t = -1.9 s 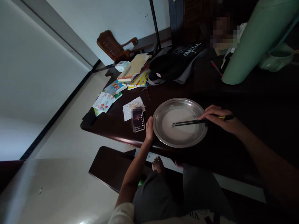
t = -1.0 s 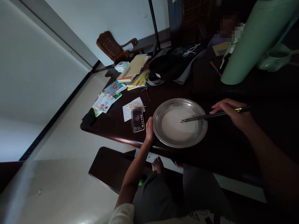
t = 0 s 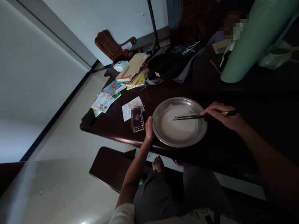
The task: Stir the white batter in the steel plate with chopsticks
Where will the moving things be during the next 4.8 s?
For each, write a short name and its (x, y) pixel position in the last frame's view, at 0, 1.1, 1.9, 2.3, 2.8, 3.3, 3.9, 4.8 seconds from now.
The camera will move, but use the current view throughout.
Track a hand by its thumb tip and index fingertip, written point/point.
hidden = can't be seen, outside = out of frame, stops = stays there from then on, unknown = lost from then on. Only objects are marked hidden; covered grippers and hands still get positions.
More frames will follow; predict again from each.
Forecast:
pair of black chopsticks: (205, 116) (206, 116) (218, 116) (215, 118) (205, 117) (218, 115) (208, 116) (214, 118)
right hand: (208, 110)/(204, 114) (208, 110)/(204, 114) (216, 104)/(209, 110) (215, 105)/(209, 111) (211, 109)/(206, 113) (217, 103)/(210, 108) (209, 109)/(205, 113) (214, 105)/(208, 110)

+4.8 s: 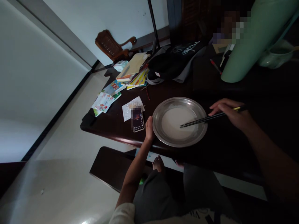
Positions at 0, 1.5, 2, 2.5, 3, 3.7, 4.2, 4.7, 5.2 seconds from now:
pair of black chopsticks: (213, 117) (204, 119) (215, 114) (207, 119) (209, 115) (211, 115) (210, 120) (204, 116) (214, 116)
right hand: (213, 104)/(208, 109) (209, 109)/(204, 112) (212, 106)/(206, 110) (210, 108)/(204, 113) (209, 108)/(204, 112) (210, 107)/(204, 111) (210, 107)/(204, 111) (207, 110)/(203, 112) (213, 104)/(206, 108)

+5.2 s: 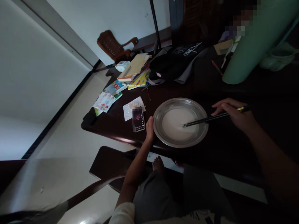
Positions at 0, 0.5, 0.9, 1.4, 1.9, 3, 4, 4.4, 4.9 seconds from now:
pair of black chopsticks: (216, 117) (204, 120) (204, 118) (218, 115) (207, 121) (205, 119) (207, 121) (206, 118) (217, 116)
right hand: (214, 105)/(208, 109) (208, 112)/(203, 115) (209, 111)/(204, 115) (215, 106)/(209, 111) (211, 110)/(206, 114) (210, 111)/(205, 115) (211, 110)/(205, 113) (210, 111)/(204, 112) (213, 108)/(206, 110)

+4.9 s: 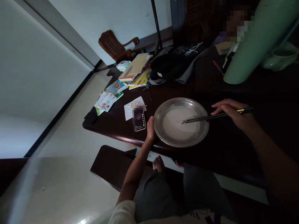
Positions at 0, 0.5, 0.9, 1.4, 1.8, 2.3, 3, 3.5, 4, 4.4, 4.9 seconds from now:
pair of black chopsticks: (218, 116) (204, 121) (204, 120) (218, 116) (218, 119) (207, 117) (208, 117) (214, 119) (208, 117) (214, 115) (211, 120)
right hand: (213, 107)/(206, 110) (209, 113)/(203, 114) (209, 113)/(203, 114) (217, 105)/(210, 108) (216, 106)/(210, 109) (211, 111)/(206, 113) stops

